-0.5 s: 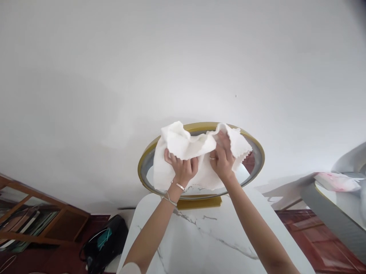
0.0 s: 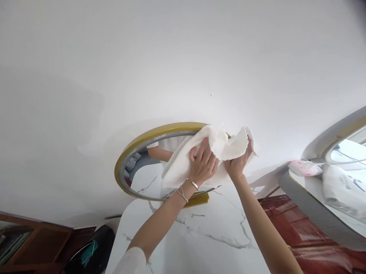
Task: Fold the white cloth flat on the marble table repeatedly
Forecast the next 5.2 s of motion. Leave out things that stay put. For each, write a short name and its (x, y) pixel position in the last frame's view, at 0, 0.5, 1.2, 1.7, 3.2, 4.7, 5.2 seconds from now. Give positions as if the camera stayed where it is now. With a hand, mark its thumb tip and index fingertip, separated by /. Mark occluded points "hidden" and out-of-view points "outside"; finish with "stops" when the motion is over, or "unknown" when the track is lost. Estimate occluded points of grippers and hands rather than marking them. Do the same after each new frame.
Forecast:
white cloth: (212, 154) (213, 191) (210, 193) (204, 158) (194, 199) (163, 205) (154, 196)
left hand: (214, 158)/(214, 163) (205, 195)/(211, 192) (194, 195)/(204, 194) (189, 169)/(189, 165) (179, 201)/(184, 199) (154, 215)/(158, 215) (143, 205)/(146, 204)
right hand: (226, 151)/(238, 141) (225, 184)/(220, 179) (227, 186)/(219, 185) (225, 148)/(219, 146) (203, 190)/(199, 191) (178, 203)/(167, 200) unknown

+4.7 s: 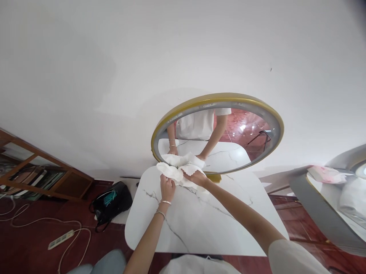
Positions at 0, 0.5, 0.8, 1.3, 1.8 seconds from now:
white cloth: (178, 174) (174, 165) (181, 143) (241, 194) (233, 231)
left hand: (170, 180)/(173, 181) (164, 169)/(166, 169) (168, 148)/(165, 142) (203, 201)/(201, 207) (216, 211)/(220, 205)

